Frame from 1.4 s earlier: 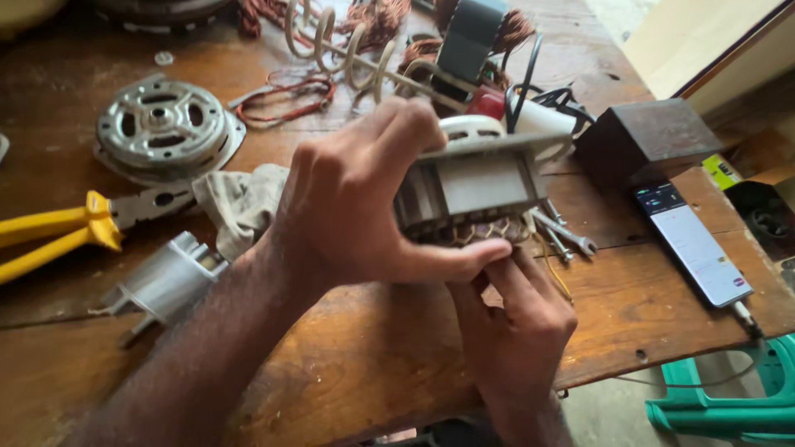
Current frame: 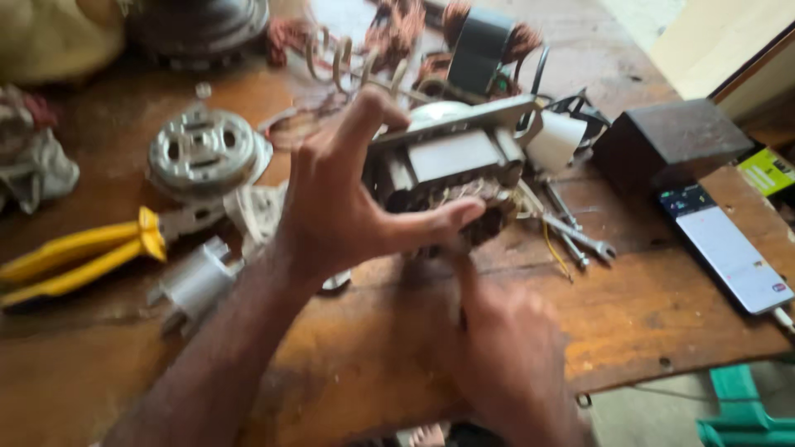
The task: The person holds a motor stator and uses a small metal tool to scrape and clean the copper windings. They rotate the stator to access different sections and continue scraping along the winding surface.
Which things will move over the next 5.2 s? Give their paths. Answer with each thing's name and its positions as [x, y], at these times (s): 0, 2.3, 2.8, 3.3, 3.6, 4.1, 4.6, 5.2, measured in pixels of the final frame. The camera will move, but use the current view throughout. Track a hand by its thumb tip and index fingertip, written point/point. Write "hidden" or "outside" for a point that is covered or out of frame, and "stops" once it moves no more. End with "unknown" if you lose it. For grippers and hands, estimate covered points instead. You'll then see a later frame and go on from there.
motor stator with copper windings: [447, 171] [451, 166] [450, 164] [454, 168] [480, 191] [484, 196] [466, 180] [459, 177]
left hand: [476, 206]/[409, 133] [486, 193]/[423, 111] [475, 188]/[415, 112] [478, 196]/[420, 117] [508, 245]/[455, 138] [513, 247]/[466, 139] [492, 224]/[438, 136] [480, 209]/[430, 129]

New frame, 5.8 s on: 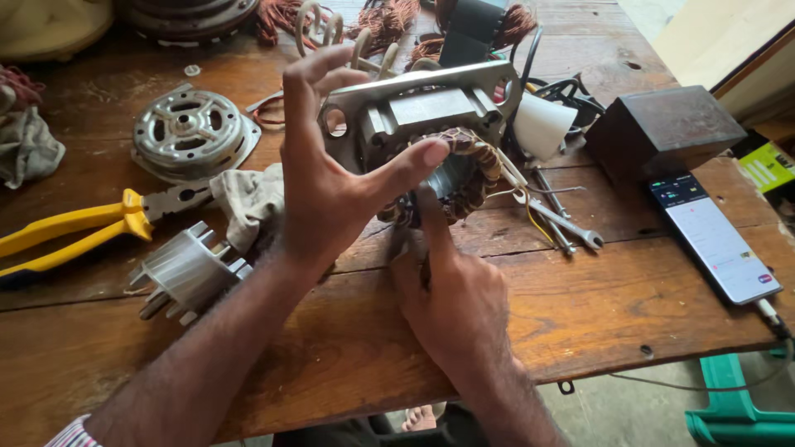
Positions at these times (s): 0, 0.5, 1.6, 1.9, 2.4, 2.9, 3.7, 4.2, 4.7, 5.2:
motor stator with copper windings: [426, 142] [427, 138] [435, 149] [441, 157] [448, 169] [438, 161] [434, 161] [438, 152] [432, 145] [442, 149]
left hand: [434, 165]/[345, 71] [427, 172]/[347, 94] [432, 185]/[351, 100] [439, 200]/[358, 103] [442, 216]/[370, 110] [430, 207]/[357, 102] [426, 203]/[347, 105] [434, 189]/[358, 103] [435, 177]/[360, 104] [434, 188]/[363, 107]
right hand: [405, 256]/[433, 189] [408, 242]/[433, 187] [407, 252]/[429, 194] [401, 251]/[424, 206] [406, 257]/[431, 261] [392, 268]/[418, 224] [384, 282]/[405, 228] [391, 262]/[407, 226] [396, 261]/[415, 196] [399, 253]/[421, 214]

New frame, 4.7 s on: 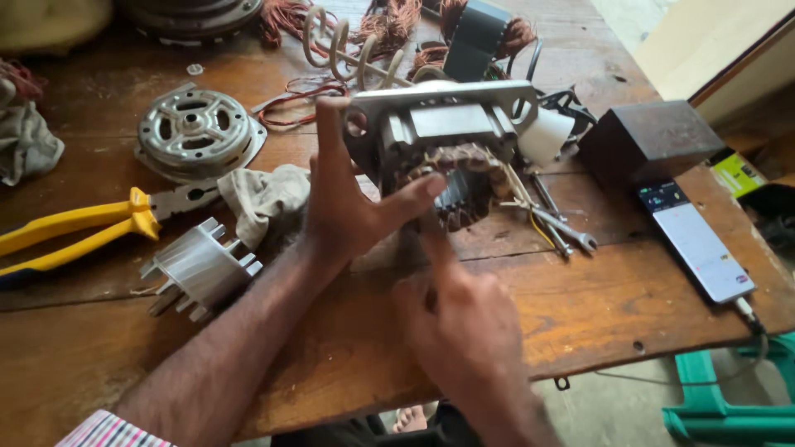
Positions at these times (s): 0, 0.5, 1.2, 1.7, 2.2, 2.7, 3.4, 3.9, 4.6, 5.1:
motor stator with copper windings: [445, 151] [453, 156] [443, 152] [448, 160] [494, 174] [466, 159] [454, 157] [443, 158] [443, 162] [438, 169]
left hand: [446, 182]/[376, 111] [445, 193]/[378, 113] [437, 183]/[370, 102] [442, 203]/[346, 96] [493, 226]/[442, 109] [462, 195]/[401, 91] [444, 193]/[387, 104] [431, 189]/[370, 117] [430, 196]/[367, 115] [423, 210]/[358, 124]
right hand: [403, 263]/[421, 200] [405, 255]/[426, 218] [413, 239]/[430, 202] [447, 277]/[453, 249] [470, 299]/[480, 272] [451, 260]/[459, 221] [431, 266]/[439, 226] [410, 256]/[424, 212] [375, 260]/[398, 205] [371, 271]/[387, 251]

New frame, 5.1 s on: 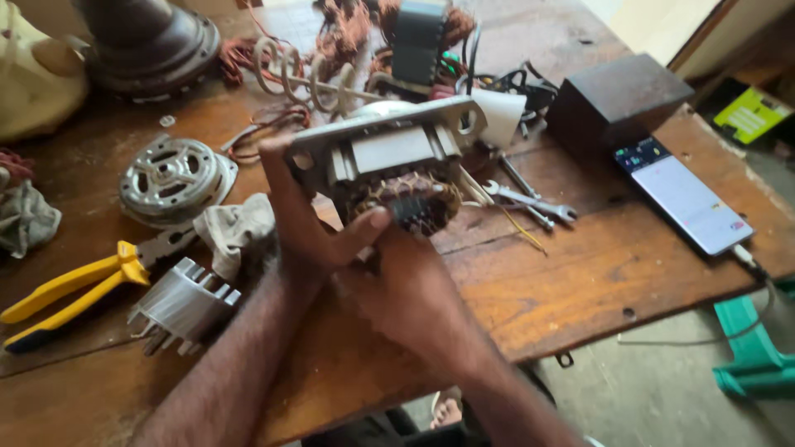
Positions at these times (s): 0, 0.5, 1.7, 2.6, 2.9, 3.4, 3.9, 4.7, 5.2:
motor stator with copper windings: [393, 169] [393, 170] [389, 147] [395, 149] [417, 174] [420, 173] [391, 144] [386, 148] [386, 147]
left hand: [385, 210]/[307, 140] [389, 212]/[315, 134] [389, 171]/[323, 115] [400, 189]/[325, 127] [437, 223]/[362, 133] [432, 219]/[352, 140] [396, 177]/[318, 120] [399, 177]/[321, 112] [401, 174]/[324, 122]
right hand: [351, 277]/[366, 255] [336, 281]/[360, 246] [406, 246]/[413, 229] [424, 263]/[422, 202] [426, 279]/[440, 233] [412, 268]/[430, 233] [443, 247]/[443, 216] [468, 255]/[451, 231] [520, 237]/[484, 233]

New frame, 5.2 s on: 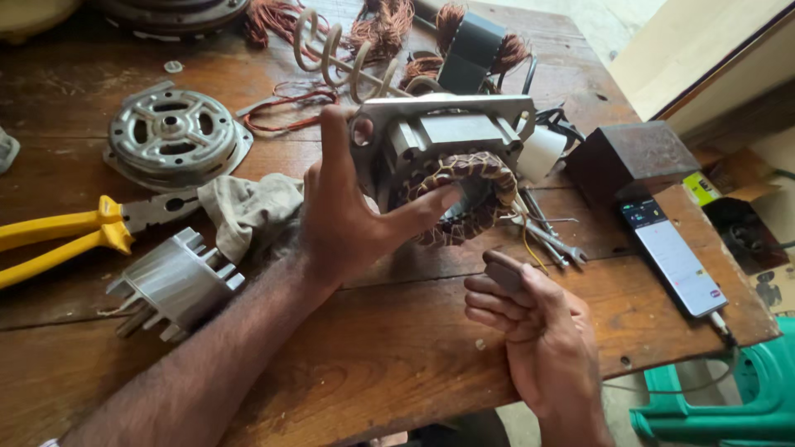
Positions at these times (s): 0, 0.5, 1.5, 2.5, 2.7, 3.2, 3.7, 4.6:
motor stator with copper windings: [447, 164] [446, 165] [443, 158] [447, 159] [450, 165] [488, 216] [460, 170] [423, 148]
small dark flat scraper: [502, 273] [497, 278] [502, 260] [495, 264] [491, 265] [558, 279] [528, 280] [495, 277]
left hand: [456, 194]/[388, 122] [456, 191]/[386, 113] [447, 181]/[383, 109] [447, 187]/[386, 113] [456, 200]/[388, 111] [490, 279]/[453, 161] [456, 202]/[397, 105] [437, 177]/[359, 121]
right hand: [536, 275]/[496, 263] [524, 282]/[498, 260] [522, 274]/[511, 256] [502, 278]/[509, 253] [500, 280]/[505, 256] [569, 288]/[574, 273] [544, 288]/[546, 271] [499, 293]/[509, 292]

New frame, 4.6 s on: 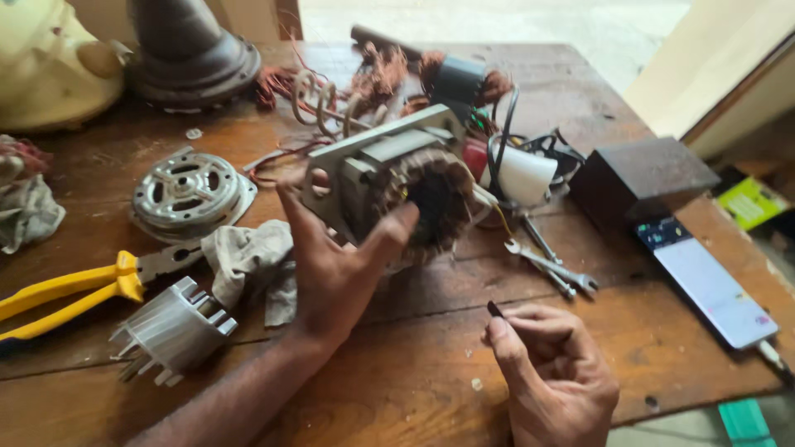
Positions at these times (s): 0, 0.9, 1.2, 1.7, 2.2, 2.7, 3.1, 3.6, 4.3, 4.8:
motor stator with copper windings: [397, 186] [429, 201] [495, 278] [497, 284] [444, 236] [457, 231] [481, 232] [495, 234] [484, 250] [483, 248]
small dark flat scraper: [494, 310] [506, 303] [512, 306] [522, 311] [534, 316] [496, 291] hidden hidden hidden hidden
left hand: [412, 213]/[336, 167] [447, 261]/[374, 178] [496, 340]/[476, 249] [493, 341]/[475, 251] [462, 286]/[389, 204] [488, 281]/[416, 196] [520, 290]/[466, 178] [527, 290]/[474, 182] [461, 329]/[456, 200] [456, 331]/[453, 199]
right hand: [499, 328]/[510, 326] [511, 319]/[536, 288] [530, 324]/[559, 300] [542, 339]/[606, 301] [540, 330]/[604, 301] [502, 308]/[514, 297] [506, 285]/[547, 275] [502, 291]/[558, 281] [470, 339]/[475, 308] [470, 344]/[474, 290]

